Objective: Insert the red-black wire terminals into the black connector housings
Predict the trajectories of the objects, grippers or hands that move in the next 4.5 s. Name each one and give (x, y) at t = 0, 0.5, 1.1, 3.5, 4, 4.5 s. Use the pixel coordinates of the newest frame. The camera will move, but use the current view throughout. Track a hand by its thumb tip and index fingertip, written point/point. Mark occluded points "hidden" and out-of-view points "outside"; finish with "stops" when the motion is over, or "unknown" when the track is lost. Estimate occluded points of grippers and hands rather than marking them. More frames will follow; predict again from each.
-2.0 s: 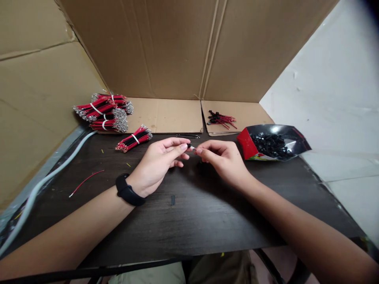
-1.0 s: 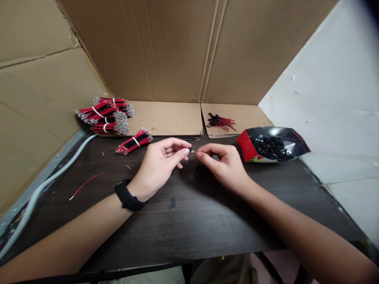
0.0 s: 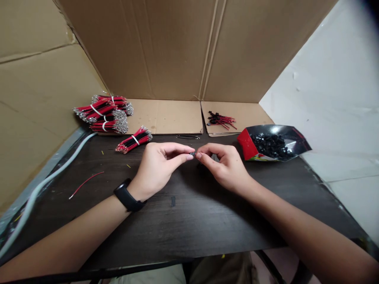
black connector housing: (193, 154) (193, 155) (187, 147) hidden hidden hidden
red wire with metal terminal: hidden hidden hidden (214, 145) (214, 145) (216, 132)
left hand: (195, 154)/(195, 151) (194, 155)/(196, 152) (189, 148)/(189, 144) unknown
right hand: (197, 154)/(195, 159) (196, 155)/(196, 161) (198, 150)/(198, 157) (221, 143)/(218, 144) (221, 141)/(220, 146) (219, 133)/(214, 133)

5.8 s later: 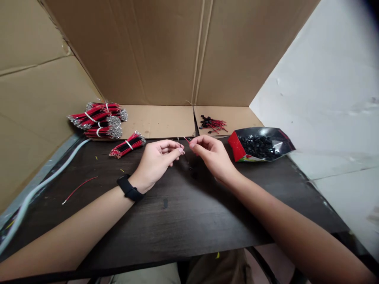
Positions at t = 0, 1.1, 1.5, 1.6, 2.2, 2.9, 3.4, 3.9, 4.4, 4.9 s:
red wire with metal terminal: (188, 141) (180, 149) (182, 149) (181, 149) (182, 150) (188, 146) (199, 135) (192, 144) (187, 148) (186, 151)
black wire with metal terminal: (180, 145) (178, 147) (180, 149) (180, 149) (182, 150) (188, 144) (199, 133) (192, 143) (187, 147) (186, 149)
black connector housing: hidden hidden hidden hidden hidden hidden (193, 167) (181, 147) stops
left hand: (187, 150)/(184, 150) (185, 151)/(182, 153) (183, 145)/(181, 146) (183, 145)/(181, 146) (185, 146)/(183, 145) (187, 152)/(187, 148) (190, 168)/(195, 165) (180, 148)/(183, 145) stops
right hand: (190, 145)/(191, 147) (184, 154)/(181, 151) (185, 152)/(181, 150) (185, 153)/(181, 150) (182, 153)/(183, 154) (189, 146)/(191, 148) (199, 137)/(201, 140) (192, 145)/(194, 149) (189, 150)/(190, 154) (187, 152)/(189, 157)

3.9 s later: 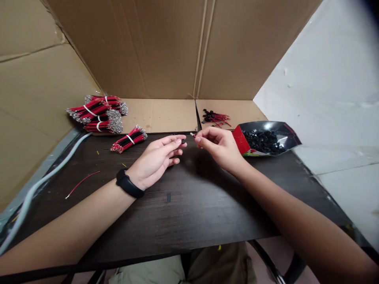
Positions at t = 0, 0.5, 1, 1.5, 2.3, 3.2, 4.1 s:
red wire with metal terminal: (195, 138) (190, 142) (189, 145) stops
black wire with metal terminal: (195, 136) (190, 141) (189, 143) stops
left hand: (182, 142)/(185, 139) (182, 139)/(185, 141) (184, 140)/(184, 140) (186, 142)/(183, 140) (188, 143)/(185, 141) (193, 149)/(187, 145) (190, 149)/(186, 143)
right hand: (196, 139)/(197, 143) (192, 144)/(193, 148) (191, 146)/(192, 151) (192, 146)/(193, 150) (192, 146)/(193, 150) (190, 148)/(192, 153) (188, 146)/(190, 149)

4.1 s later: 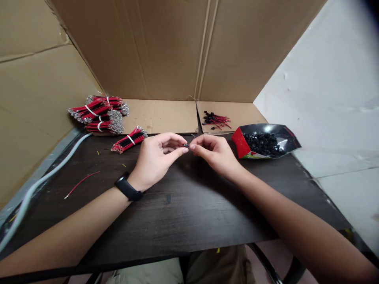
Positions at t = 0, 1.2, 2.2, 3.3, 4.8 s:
small tied bundle of red-black wires: (130, 140) (130, 140) (130, 140) (142, 142) hidden
red wire with metal terminal: (190, 147) (220, 110) (216, 120) hidden hidden
black wire with metal terminal: (190, 146) (220, 109) (216, 120) hidden hidden
black connector housing: (187, 146) (214, 108) (209, 118) hidden hidden
red wire with metal terminal: hidden (213, 146) (213, 146) (207, 145) (216, 131)
left hand: (191, 150)/(187, 144) (177, 139)/(176, 134) (161, 125)/(162, 125) (146, 147)/(150, 137) (173, 131)/(171, 135)
right hand: (189, 147)/(191, 150) (219, 109)/(217, 106) (213, 122)/(210, 107) (216, 145)/(208, 148) (216, 130)/(212, 133)

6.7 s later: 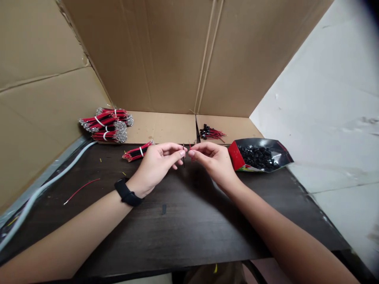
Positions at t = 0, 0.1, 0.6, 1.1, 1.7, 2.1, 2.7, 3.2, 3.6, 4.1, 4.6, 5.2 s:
red wire with metal terminal: (191, 149) (189, 150) (186, 153) (186, 155) (182, 153) (184, 153) (184, 154) (184, 155) (187, 154) (201, 141) (201, 142) (190, 152)
black wire with metal terminal: (184, 156) (184, 157) (184, 158) (184, 159) (182, 159) (183, 160) (183, 158) (183, 156) (187, 153) (201, 139) (201, 140) (190, 151)
black connector housing: hidden hidden hidden hidden hidden hidden hidden hidden hidden hidden (197, 172) (184, 148)
left hand: (189, 152)/(188, 152) (188, 152)/(187, 153) (188, 154)/(186, 154) (188, 154)/(187, 155) (187, 152)/(186, 153) (188, 153)/(187, 153) (188, 152)/(188, 152) (188, 151)/(187, 151) (189, 151)/(189, 151) (188, 162)/(191, 158) (194, 171)/(200, 170) (185, 149)/(183, 145)
right hand: (189, 152)/(191, 151) (187, 154)/(189, 154) (185, 157)/(187, 156) (184, 158)/(187, 157) (185, 157)/(184, 155) (184, 159)/(184, 159) (182, 161)/(183, 159) (184, 158)/(184, 160) (185, 155)/(184, 158) (201, 143)/(199, 148) (202, 142)/(201, 147) (192, 153)/(192, 158)

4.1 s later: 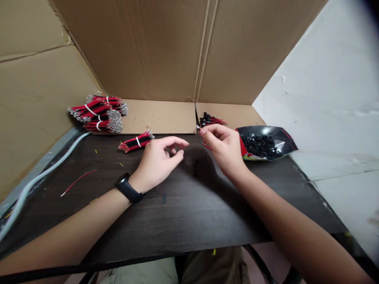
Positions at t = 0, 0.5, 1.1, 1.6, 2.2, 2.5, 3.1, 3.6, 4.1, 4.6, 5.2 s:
red wire with metal terminal: (200, 129) (200, 130) (189, 141) (192, 138) (188, 142) (188, 142) (187, 143) (189, 143) (188, 142) (187, 144) (185, 141)
black wire with metal terminal: (200, 128) (200, 129) (189, 140) (192, 136) (188, 142) (188, 141) (187, 143) (189, 141) (188, 141) (187, 144) (185, 140)
black connector housing: hidden (196, 162) (181, 136) (180, 135) (180, 138) (181, 139) (181, 139) (182, 140) (184, 141) (185, 144) (181, 140)
left hand: (187, 152)/(190, 148) (193, 162)/(199, 161) (183, 138)/(181, 133) (178, 137)/(178, 131) (182, 135)/(183, 138) (183, 135)/(184, 140) (183, 135)/(186, 141) (184, 137)/(184, 138) (189, 144)/(187, 138) (187, 147)/(185, 142) (184, 143)/(183, 137)
right hand: (200, 132)/(199, 137) (202, 130)/(201, 136) (191, 142)/(191, 148) (193, 139)/(193, 145) (190, 144)/(191, 150) (190, 145)/(191, 150) (190, 146)/(190, 151) (191, 144)/(191, 150) (191, 144)/(191, 149) (188, 144)/(188, 151) (185, 143)/(184, 145)

